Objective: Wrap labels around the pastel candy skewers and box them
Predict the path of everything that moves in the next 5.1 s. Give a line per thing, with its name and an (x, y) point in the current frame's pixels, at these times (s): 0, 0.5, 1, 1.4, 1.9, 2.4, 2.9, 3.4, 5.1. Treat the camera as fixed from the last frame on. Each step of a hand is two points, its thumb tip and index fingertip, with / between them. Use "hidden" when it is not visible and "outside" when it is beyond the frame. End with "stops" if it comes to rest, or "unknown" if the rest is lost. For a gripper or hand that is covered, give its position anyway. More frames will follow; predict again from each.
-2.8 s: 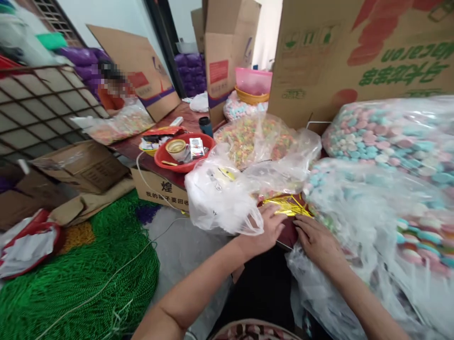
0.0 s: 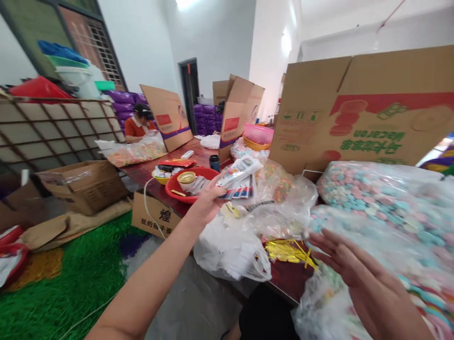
stack of printed wrappers: (238, 177) (403, 300) (398, 330) (350, 306) (326, 280) (320, 274) (312, 276) (298, 255) (301, 237)
stack of printed wrappers: hidden hidden hidden hidden hidden hidden (341, 306) (331, 291) (291, 273)
left hand: (228, 191)/(230, 173) outside/(379, 275) (391, 313)/(403, 317) (351, 293)/(354, 287) (343, 295)/(328, 260) (339, 306)/(323, 259) (340, 297)/(318, 259) (318, 269)/(308, 254) (301, 229)/(299, 224)
right hand: (336, 250)/(316, 234) (407, 289)/(381, 270) (417, 309)/(374, 291) (380, 288)/(351, 271) (341, 319)/(336, 283) (334, 311)/(332, 280) (339, 319)/(325, 279) (350, 321)/(325, 279) (318, 296)/(298, 266)

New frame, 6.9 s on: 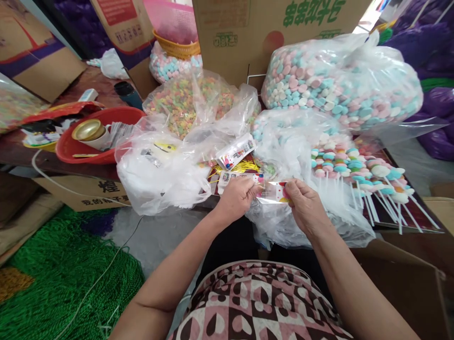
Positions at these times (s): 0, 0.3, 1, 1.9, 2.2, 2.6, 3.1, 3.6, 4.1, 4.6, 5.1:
clear printed wrapper: (268, 191) (287, 187) (312, 200) (305, 187) (299, 179) (299, 185) (308, 188) (299, 189) (297, 190) (301, 192) (282, 181)
pastel candy skewer: hidden hidden (447, 182) (393, 169) (403, 170) (379, 177) (330, 193) (317, 193) (322, 194) (371, 191) (370, 194)
left hand: (263, 182)/(249, 196) (279, 189)/(273, 195) (307, 191)/(295, 203) (295, 178)/(286, 190) (288, 174)/(284, 181) (287, 179)/(284, 189) (311, 188)/(311, 174) (299, 177)/(300, 176) (302, 182)/(299, 170) (308, 176)/(310, 179) (271, 163)/(273, 166)
right hand: (283, 183)/(280, 190) (295, 186)/(293, 199) (328, 195)/(318, 203) (396, 182)/(385, 184) (413, 185)/(393, 187) (392, 205)/(382, 199) (365, 219)/(353, 211) (350, 225)/(329, 223) (341, 220)/(318, 217) (376, 217)/(357, 211) (377, 223)/(356, 218)

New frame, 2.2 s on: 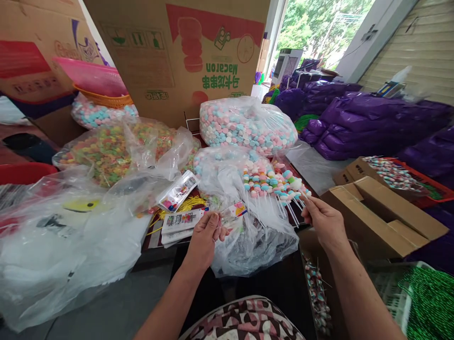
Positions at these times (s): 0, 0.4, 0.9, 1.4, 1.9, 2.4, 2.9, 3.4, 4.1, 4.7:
clear printed wrapper: (230, 213) (231, 219) (239, 219) (234, 221) (233, 223) (239, 221) (227, 213) (234, 209) (251, 232) (251, 229)
pastel candy skewer: (294, 187) (282, 196) (256, 218) (246, 222) (247, 223) (278, 210) (280, 212) (275, 213) (262, 216) (257, 220)
left hand: (218, 212)/(221, 217) (218, 217)/(221, 225) (240, 219)/(240, 204) (231, 211)/(234, 208) (234, 215)/(232, 203) (240, 206)/(244, 207) (213, 199)/(218, 200) (235, 191)/(232, 192) (244, 202)/(245, 200) (240, 206)/(246, 209)
right hand: (302, 196)/(297, 198) (296, 215)/(292, 211) (284, 233)/(277, 228) (275, 243)/(264, 245) (266, 243)/(255, 243) (287, 231)/(280, 227) (291, 234)/(282, 232) (289, 237)/(279, 233) (279, 239)/(269, 230) (276, 246)/(268, 236)

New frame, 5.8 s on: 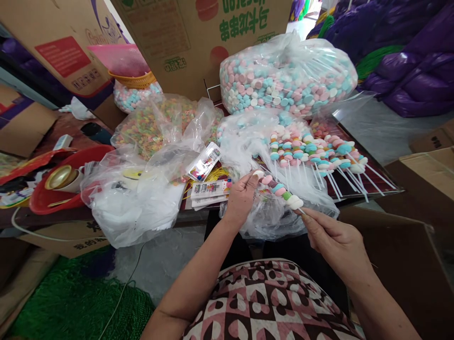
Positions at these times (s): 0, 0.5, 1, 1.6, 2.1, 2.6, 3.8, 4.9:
clear printed wrapper: hidden (269, 198) (269, 201) (276, 198) (279, 207) (280, 198) (277, 199) (266, 208)
pastel candy skewer: (279, 190) (280, 193) (281, 194) (301, 164) (292, 161) (288, 163) (304, 162) (257, 192)
right hand: (302, 218)/(292, 210) (299, 216)/(289, 211) (297, 215)/(285, 216) (313, 195)/(308, 191) (298, 191)/(297, 185) (302, 187)/(295, 180) (316, 191)/(308, 188) (283, 206)/(276, 207)

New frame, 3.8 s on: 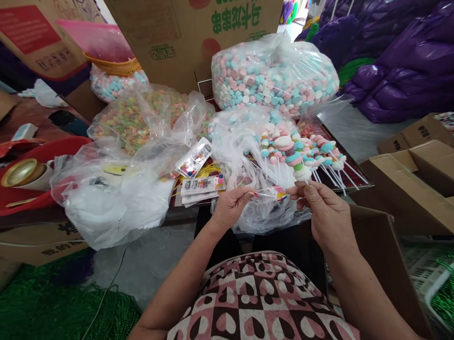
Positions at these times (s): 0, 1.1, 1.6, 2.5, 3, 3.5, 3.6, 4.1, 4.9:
clear printed wrapper: (267, 194) (257, 203) (247, 184) (250, 197) (259, 198) (235, 172) (235, 164) (236, 161) (221, 169)
pastel candy skewer: (293, 158) (249, 187) (295, 187) (288, 203) (284, 202) (266, 187) (265, 183) (259, 186) (240, 185)
left hand: (255, 193)/(258, 196) (259, 200)/(260, 204) (228, 181)/(231, 185) (234, 188)/(238, 192) (243, 187)/(250, 182) (192, 161)/(244, 145) (199, 165)/(244, 143) (244, 159)/(247, 158) (226, 158)/(234, 154)
right hand: (303, 185)/(296, 183) (273, 200)/(266, 201) (317, 205)/(305, 204) (318, 219)/(313, 225) (307, 214)/(298, 210) (282, 204)/(274, 210) (281, 203)/(274, 209) (272, 203)/(266, 207) (262, 205)/(256, 206)

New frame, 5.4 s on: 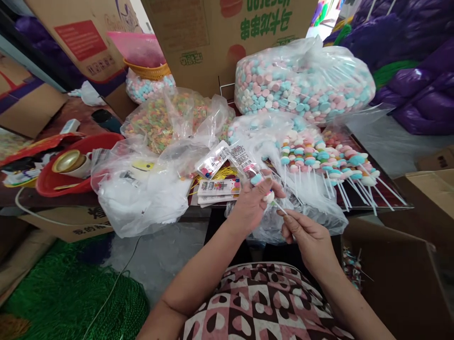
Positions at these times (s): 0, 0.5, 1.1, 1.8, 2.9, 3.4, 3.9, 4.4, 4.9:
clear printed wrapper: (246, 166) (241, 174) (248, 175) (265, 182) (283, 184) (276, 181) (297, 198) (287, 195) (216, 170)
pastel candy skewer: (258, 184) (257, 188) (255, 186) (264, 179) (282, 183) (274, 182) (295, 203) (285, 199) (216, 172)
left hand: (271, 178)/(272, 175) (248, 166)/(247, 158) (264, 177)/(271, 171) (273, 180)/(278, 173) (282, 200)/(275, 196) (289, 199)/(294, 207) (296, 226)/(291, 241) (285, 215)/(282, 229) (221, 184)/(224, 194)
right hand: (284, 216)/(276, 213) (287, 217)/(281, 209) (277, 219)/(272, 222) (281, 210)/(273, 220) (282, 218)/(280, 227) (277, 217)/(272, 224) (307, 204)/(290, 190) (278, 201)/(275, 188) (231, 173)/(228, 168)

